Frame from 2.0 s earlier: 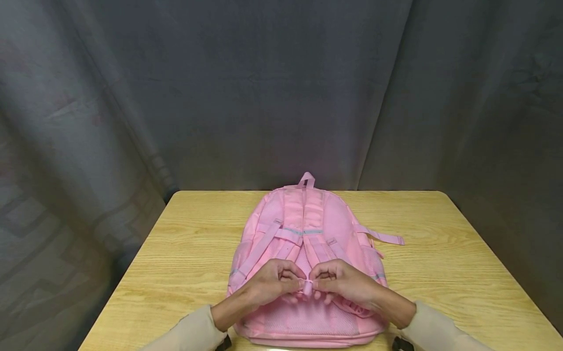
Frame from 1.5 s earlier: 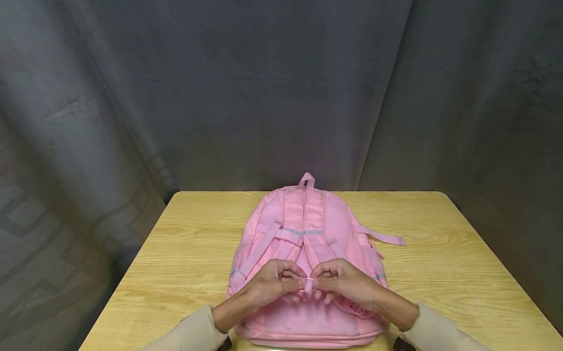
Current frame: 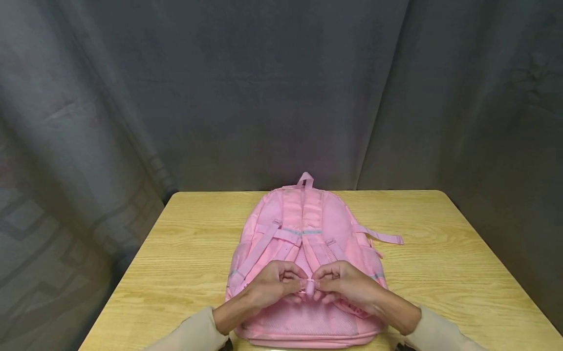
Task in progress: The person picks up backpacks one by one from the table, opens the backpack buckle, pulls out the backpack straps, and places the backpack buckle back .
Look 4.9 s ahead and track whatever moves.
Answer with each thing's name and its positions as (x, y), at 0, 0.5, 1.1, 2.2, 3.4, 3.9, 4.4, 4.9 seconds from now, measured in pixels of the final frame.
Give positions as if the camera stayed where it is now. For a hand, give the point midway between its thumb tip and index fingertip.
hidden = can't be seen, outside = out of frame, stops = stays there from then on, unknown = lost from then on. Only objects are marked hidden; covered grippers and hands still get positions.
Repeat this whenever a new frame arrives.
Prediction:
right hand: (315, 290) (315, 292) (315, 294) (317, 294) (320, 298) (321, 302) (321, 296) (319, 290)

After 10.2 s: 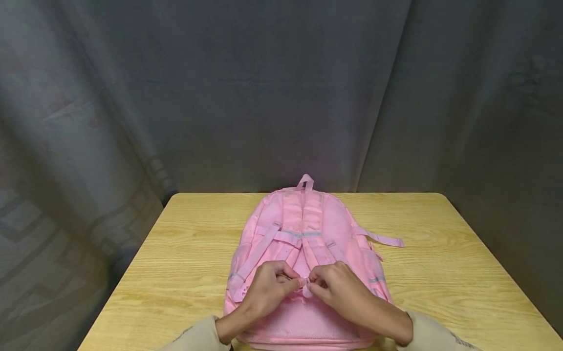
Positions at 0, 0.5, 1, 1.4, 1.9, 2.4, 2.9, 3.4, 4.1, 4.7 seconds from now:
right hand: (310, 289) (317, 293) (318, 294) (315, 293) (314, 289) (317, 294) (317, 295) (315, 294) (317, 292) (321, 273)

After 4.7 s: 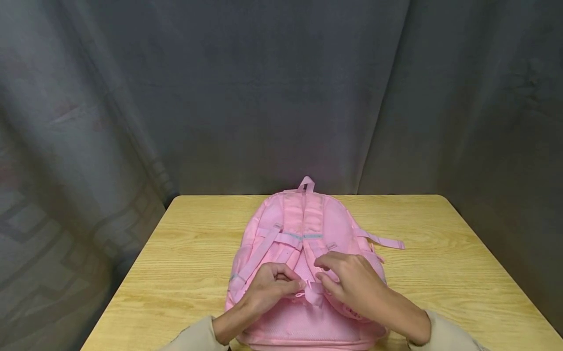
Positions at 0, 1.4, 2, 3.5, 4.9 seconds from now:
pink backpack chest strap with buckle: (311, 292) (311, 292) (308, 291) (305, 283) (305, 281)
right hand: (322, 274) (319, 294) (325, 294) (329, 288) (321, 282)

